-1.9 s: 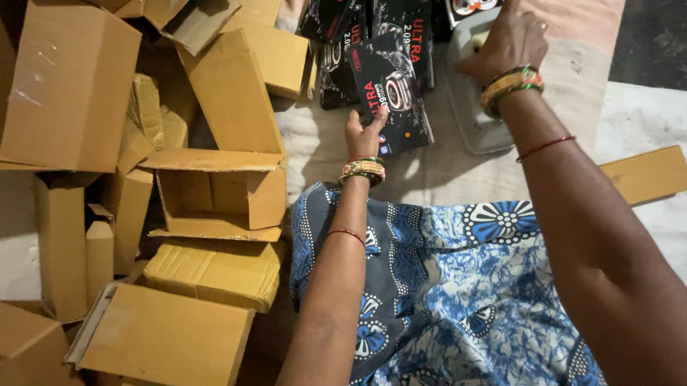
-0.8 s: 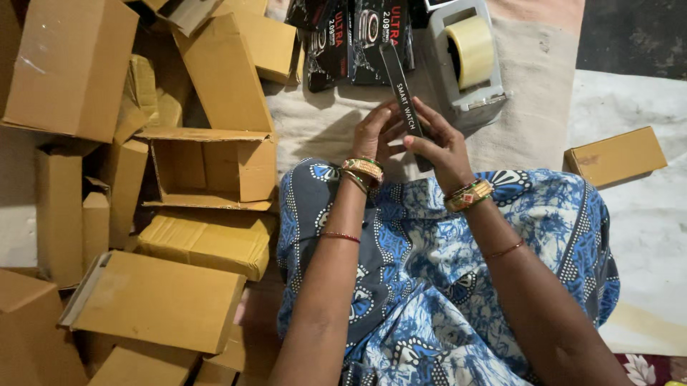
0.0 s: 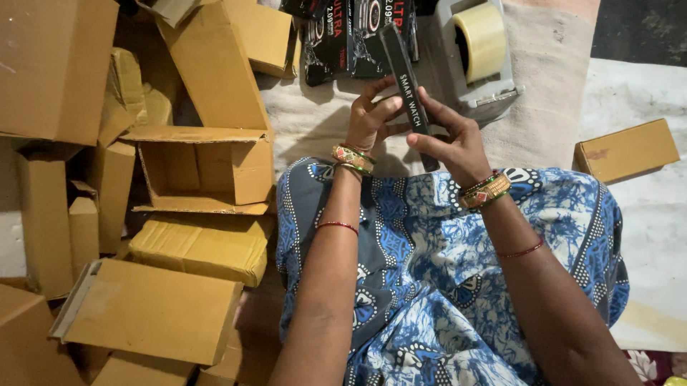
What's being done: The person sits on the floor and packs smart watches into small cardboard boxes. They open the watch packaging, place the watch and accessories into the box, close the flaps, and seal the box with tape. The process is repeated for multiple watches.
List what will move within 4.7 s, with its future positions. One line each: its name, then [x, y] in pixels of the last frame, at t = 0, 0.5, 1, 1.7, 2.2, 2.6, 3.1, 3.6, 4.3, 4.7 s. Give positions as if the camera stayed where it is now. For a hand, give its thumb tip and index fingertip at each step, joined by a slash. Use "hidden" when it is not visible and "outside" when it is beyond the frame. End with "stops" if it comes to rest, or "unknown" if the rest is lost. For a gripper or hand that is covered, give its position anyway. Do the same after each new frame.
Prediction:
black smart watch box lid: [409, 96] [410, 97] [432, 87] [430, 90] [413, 102] [408, 104] [408, 103] [408, 103] [415, 74] [374, 94]
white tray with black-strap watch: hidden [382, 107] [371, 98] [330, 84] [318, 86] [341, 84] [348, 82] [349, 83] [343, 89] [344, 104]
left hand: [395, 99]/[396, 77] [370, 85]/[386, 85] [331, 82]/[351, 73] [276, 95]/[295, 58] [253, 104]/[288, 50] [276, 97]/[320, 49] [280, 97]/[312, 67] [276, 94]/[324, 58] [274, 87]/[303, 60] [309, 79]/[358, 59]
right hand: [413, 141]/[422, 93] [411, 140]/[422, 87] [434, 123]/[437, 85] [428, 129]/[436, 88] [408, 148]/[425, 105] [400, 162]/[415, 109] [393, 166]/[426, 104] [399, 169]/[427, 104] [417, 140]/[435, 87] [379, 158]/[395, 102]

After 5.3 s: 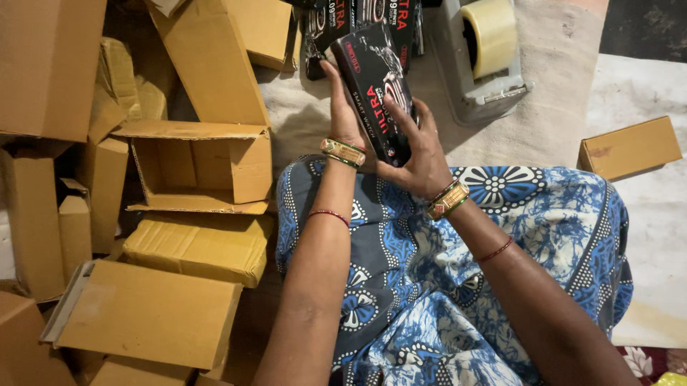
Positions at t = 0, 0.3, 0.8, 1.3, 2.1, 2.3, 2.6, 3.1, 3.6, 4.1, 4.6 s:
black smart watch box lid: [377, 94] [379, 100] [379, 105] [386, 89] [425, 92] [446, 87] [475, 79] [585, 79] [537, 106] [423, 110] [387, 109]
small cardboard box with flaps: [201, 167] [201, 167] [201, 167] [201, 167] [201, 167] [197, 170] [224, 115] [378, 106] [375, 107] [376, 112] [390, 104]
left hand: [320, 67]/[366, 52] [306, 62]/[347, 46] [331, 73]/[354, 48] [393, 91]/[389, 80] [294, 111]/[271, 92] [199, 145]/[186, 99] [159, 62]/[182, 45] [410, 79]/[389, 46] [427, 130]/[375, 95] [424, 141]/[398, 114] [421, 162]/[406, 151]
right hand: [375, 167]/[388, 95] [393, 165]/[389, 107] [390, 174]/[384, 127] [393, 160]/[421, 86] [461, 106]/[457, 95] [480, 103]/[477, 95] [508, 102]/[499, 78] [612, 100]/[612, 79] [553, 100]/[557, 85] [426, 94]/[445, 95] [412, 115]/[437, 69]

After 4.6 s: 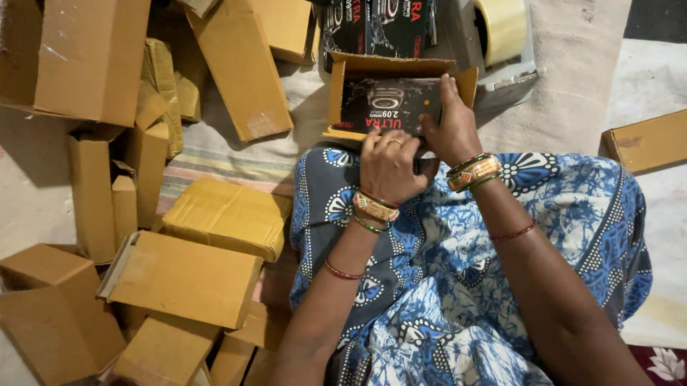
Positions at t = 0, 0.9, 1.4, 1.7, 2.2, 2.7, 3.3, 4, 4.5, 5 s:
black smart watch box lid: [391, 106] [403, 114] [392, 107] [392, 107] [392, 107] hidden hidden hidden hidden hidden
left hand: [430, 157]/[415, 146] [363, 117]/[361, 106] [396, 134]/[363, 94] [397, 118]/[351, 62] [381, 117]/[347, 79] [364, 100]/[347, 77] [357, 101]/[348, 83] [409, 156]/[397, 98] [390, 128]/[397, 93] [391, 129]/[398, 92]
right hand: [425, 114]/[447, 69] [413, 136]/[421, 107] [430, 118]/[450, 97] [407, 169]/[426, 110] [428, 128]/[449, 82] [431, 128]/[433, 94] [428, 128]/[434, 94] [436, 138]/[440, 107] [514, 70]/[532, 71] [547, 82]/[543, 84]

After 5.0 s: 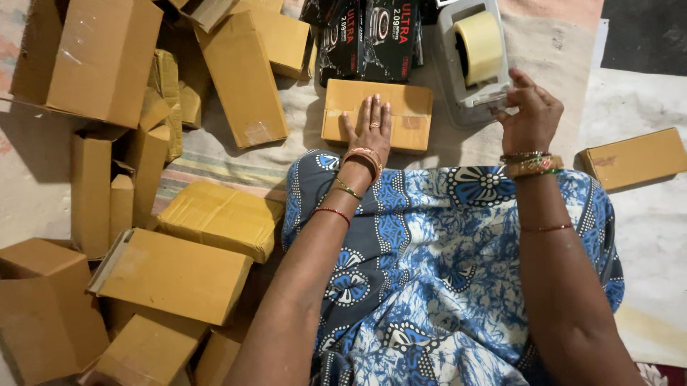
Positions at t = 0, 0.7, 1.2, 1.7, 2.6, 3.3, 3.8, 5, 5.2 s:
strip of clear tape: [496, 103] [517, 122] [417, 102] [373, 111] [380, 112] [381, 113] [381, 113] hidden hidden
left hand: [380, 138]/[386, 103] [398, 140]/[374, 85] [367, 126]/[363, 74] [368, 128]/[361, 75] [360, 107]/[347, 83] [373, 106]/[323, 83] [353, 96]/[329, 89] [313, 86]/[331, 109] [334, 106]/[330, 109]
right hand: [517, 93]/[512, 94] [521, 123]/[529, 123] [429, 114]/[438, 110] [383, 117]/[392, 105] [356, 139]/[364, 101] [389, 137]/[419, 101] [367, 137]/[377, 102] [466, 99]/[443, 108] [405, 137]/[415, 116]

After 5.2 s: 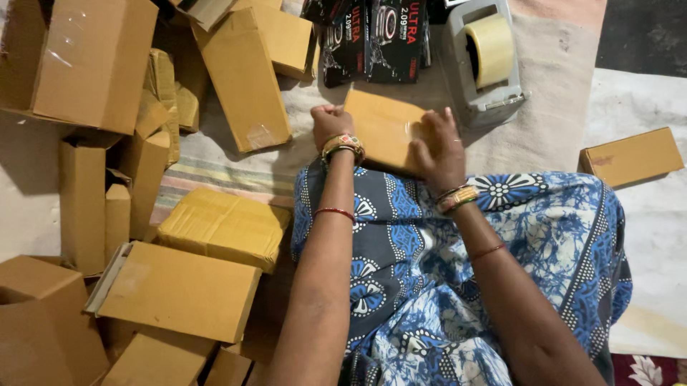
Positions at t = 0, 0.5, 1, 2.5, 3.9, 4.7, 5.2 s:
small cardboard box with flaps: [388, 132] [398, 138] [399, 138] outside [652, 218] stops
long closed cardboard box: [244, 81] [244, 81] [244, 81] [244, 81] [310, 88] stops
black smart watch box lid: [395, 35] [395, 35] [395, 35] [395, 35] [394, 39] [413, 105] [405, 105]
left hand: [338, 109]/[333, 112] [348, 103]/[347, 116] [346, 104]/[347, 120] [345, 93]/[345, 90] [321, 107]/[289, 98] [394, 111]/[401, 106] [388, 110]/[386, 92]
right hand: [415, 142]/[424, 121] [355, 138]/[365, 99] [417, 149]/[447, 131] outside [404, 69]/[413, 72] [402, 150]/[438, 116] [417, 142]/[419, 111]

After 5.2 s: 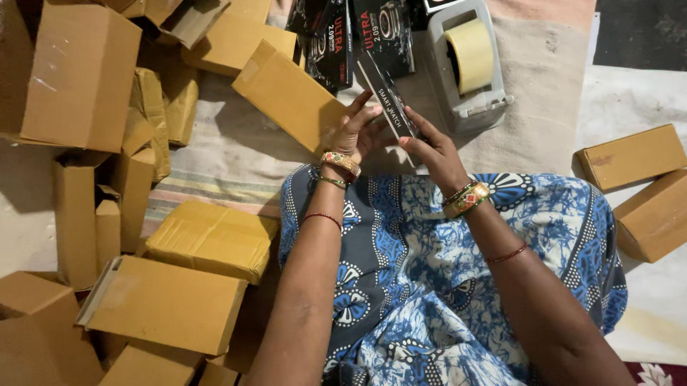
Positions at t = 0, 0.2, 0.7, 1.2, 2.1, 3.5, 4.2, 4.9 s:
black smart watch box lid: [389, 105] [382, 109] [387, 97] [414, 93] hidden [388, 97] stops
white plastic watch tray: [381, 114] [376, 115] [369, 122] [350, 105] [403, 118] [336, 101] [338, 104] [328, 104]
long orange watch strap: hidden hidden [392, 131] [372, 105] hidden [413, 88] [355, 104] [345, 101]
short orange watch strap: hidden hidden hidden hidden hidden [376, 163] [376, 163] [409, 109]
white watch charging cable: hidden hidden [375, 137] [360, 120] hidden [416, 148] stops
smart watch body: hidden hidden [347, 86] [312, 85] hidden hidden hidden hidden
left hand: [373, 110]/[372, 91] [373, 115]/[384, 95] [345, 93]/[371, 93] [309, 90]/[336, 74] [441, 99]/[373, 65] [310, 105]/[337, 67] [305, 102]/[340, 67] [294, 103]/[326, 66]
right hand: [403, 142]/[405, 109] [399, 146]/[400, 113] [401, 138]/[405, 102] [413, 137]/[436, 102] [426, 112]/[408, 106] [426, 125]/[429, 118] [402, 109]/[413, 108] [413, 113]/[423, 108]

